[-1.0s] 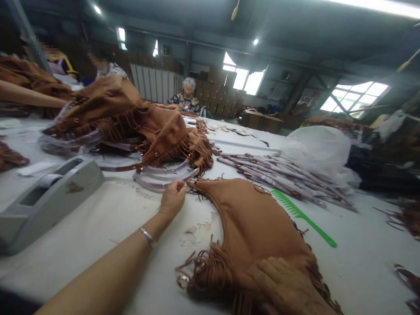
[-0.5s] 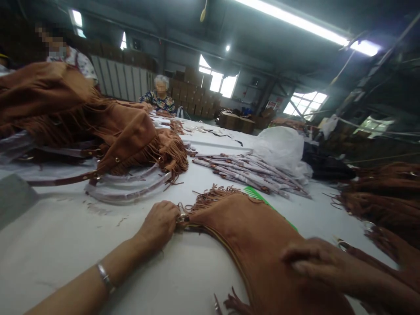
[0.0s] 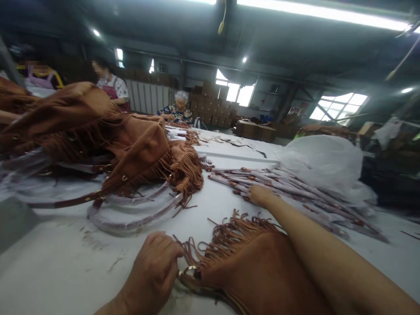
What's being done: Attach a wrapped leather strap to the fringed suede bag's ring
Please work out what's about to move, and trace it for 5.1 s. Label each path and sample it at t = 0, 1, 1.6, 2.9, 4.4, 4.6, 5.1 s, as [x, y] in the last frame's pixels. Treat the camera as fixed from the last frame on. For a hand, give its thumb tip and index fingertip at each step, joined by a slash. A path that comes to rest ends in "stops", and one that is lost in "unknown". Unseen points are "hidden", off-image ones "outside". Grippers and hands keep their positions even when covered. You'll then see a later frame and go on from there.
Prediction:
brown fringed suede bag: [276, 278] outside outside outside outside outside outside
left hand: [171, 256]/[181, 259] [121, 213]/[152, 216] [134, 265]/[122, 302] [177, 273]/[178, 283] [186, 285]/[181, 287] [189, 291]/[183, 284] [188, 293]/[184, 285]

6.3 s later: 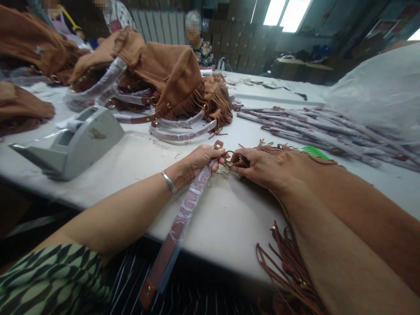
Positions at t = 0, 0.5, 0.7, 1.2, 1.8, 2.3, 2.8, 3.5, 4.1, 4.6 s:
brown fringed suede bag: [348, 208] [347, 205] [345, 204] [345, 205] [341, 203] [340, 203] [339, 203] [345, 204] [349, 203] [350, 205]
plastic-wrapped leather strap: [182, 219] [190, 220] [189, 221] [190, 221] [191, 219] [185, 220] [170, 221] [190, 225] [192, 218] [195, 222]
left hand: [225, 152]/[226, 156] [229, 158]/[228, 159] [229, 156]/[228, 157] [226, 156]/[225, 156] [225, 155]/[223, 156] [226, 155]/[223, 159] [229, 166]/[225, 169] [230, 159]/[225, 163] [230, 148]/[226, 156] [233, 156]/[228, 161]
right hand: [234, 168]/[234, 162] [237, 162]/[238, 161] [237, 161]/[240, 164] [235, 166]/[237, 165] [234, 170]/[236, 167] [234, 174]/[235, 172] [236, 179]/[241, 176] [236, 177]/[241, 174] [236, 169]/[234, 165] [238, 173]/[239, 172]

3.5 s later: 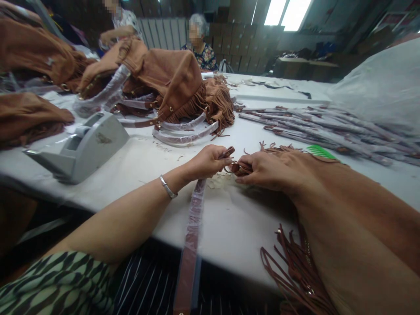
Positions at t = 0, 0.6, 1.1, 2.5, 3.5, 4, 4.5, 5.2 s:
brown fringed suede bag: [353, 206] [357, 204] [358, 206] [346, 205] [340, 204] [335, 186] [314, 165] [356, 201]
plastic-wrapped leather strap: [193, 227] [195, 220] [198, 224] [163, 213] [161, 215] [173, 208] [180, 199] [172, 215]
left hand: [232, 161]/[227, 164] [231, 149]/[228, 157] [235, 158]/[230, 163] [225, 157]/[221, 165] [227, 165]/[220, 170] [233, 160]/[223, 167] [237, 167]/[229, 173] [235, 174]/[225, 179]
right hand: [239, 178]/[244, 175] [238, 171]/[236, 167] [240, 175]/[242, 174] [234, 172]/[235, 172] [233, 177]/[233, 176] [238, 176]/[235, 175] stops

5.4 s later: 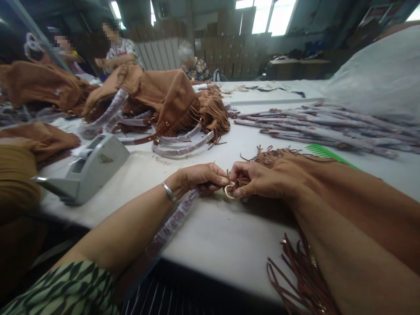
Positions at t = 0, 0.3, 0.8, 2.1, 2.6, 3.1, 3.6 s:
plastic-wrapped leather strap: [171, 227] [169, 229] [169, 230] [163, 232] [161, 232] [173, 229] [171, 232]
left hand: [230, 184]/[220, 188] [228, 185]/[221, 190] [228, 184]/[220, 190] [228, 192]/[221, 199] [232, 192]/[222, 199] [238, 179]/[228, 187] [226, 174]/[224, 178]
right hand: [235, 196]/[233, 182] [238, 197]/[235, 189] [238, 196]/[235, 191] [234, 192]/[231, 187] [234, 184]/[232, 180] [233, 169]/[234, 167] [250, 190]/[248, 176]

